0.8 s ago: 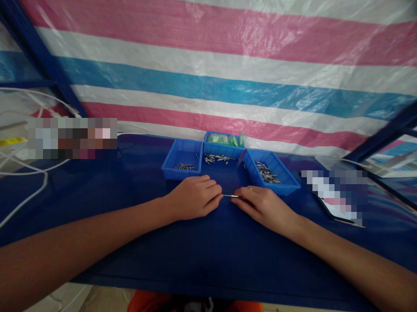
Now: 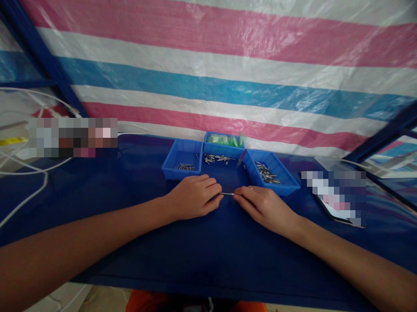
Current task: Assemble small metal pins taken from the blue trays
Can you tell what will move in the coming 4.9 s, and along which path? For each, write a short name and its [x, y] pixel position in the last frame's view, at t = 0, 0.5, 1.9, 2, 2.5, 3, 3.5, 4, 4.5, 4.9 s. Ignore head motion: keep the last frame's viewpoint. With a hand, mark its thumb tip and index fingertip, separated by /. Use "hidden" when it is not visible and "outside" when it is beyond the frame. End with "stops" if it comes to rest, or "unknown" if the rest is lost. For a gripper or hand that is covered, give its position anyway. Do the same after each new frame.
small metal pin: [229, 194] [229, 195] [231, 195] [230, 194] [232, 200] [232, 201] [233, 204] [232, 199] [231, 195] [230, 195]
left hand: [222, 197]/[217, 196] [223, 196]/[217, 196] [221, 196]/[216, 197] [222, 196]/[216, 197] [223, 201]/[215, 201] [224, 207]/[220, 205] [224, 207]/[220, 204] [224, 203]/[219, 202] [224, 197]/[219, 196] [224, 197]/[219, 197]
right hand: [236, 197]/[233, 199] [236, 199]/[234, 200] [236, 200]/[235, 200] [236, 200]/[235, 200] [237, 206]/[233, 206] [236, 216]/[231, 211] [241, 211]/[236, 207] [242, 203]/[237, 201] [240, 200]/[235, 197] [239, 199]/[234, 198]

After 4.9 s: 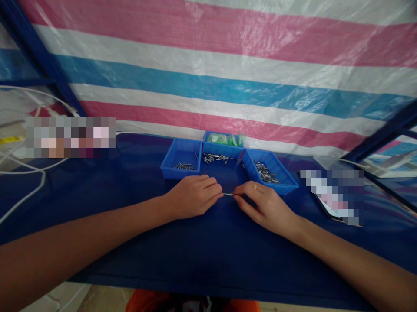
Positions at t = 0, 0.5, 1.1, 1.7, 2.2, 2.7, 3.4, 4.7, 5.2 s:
small metal pin: hidden hidden hidden hidden hidden [222, 187] [219, 193] [222, 196] [223, 197]
left hand: [222, 196]/[217, 196] [219, 193]/[217, 193] [216, 196]/[216, 195] stops
right hand: [238, 199]/[233, 198] [234, 208]/[227, 206] [238, 193]/[240, 161] [234, 206]/[220, 192] [217, 172]/[218, 166] [229, 187]/[224, 191] [228, 199]/[217, 200] [227, 199]/[231, 200] [226, 201]/[231, 202]

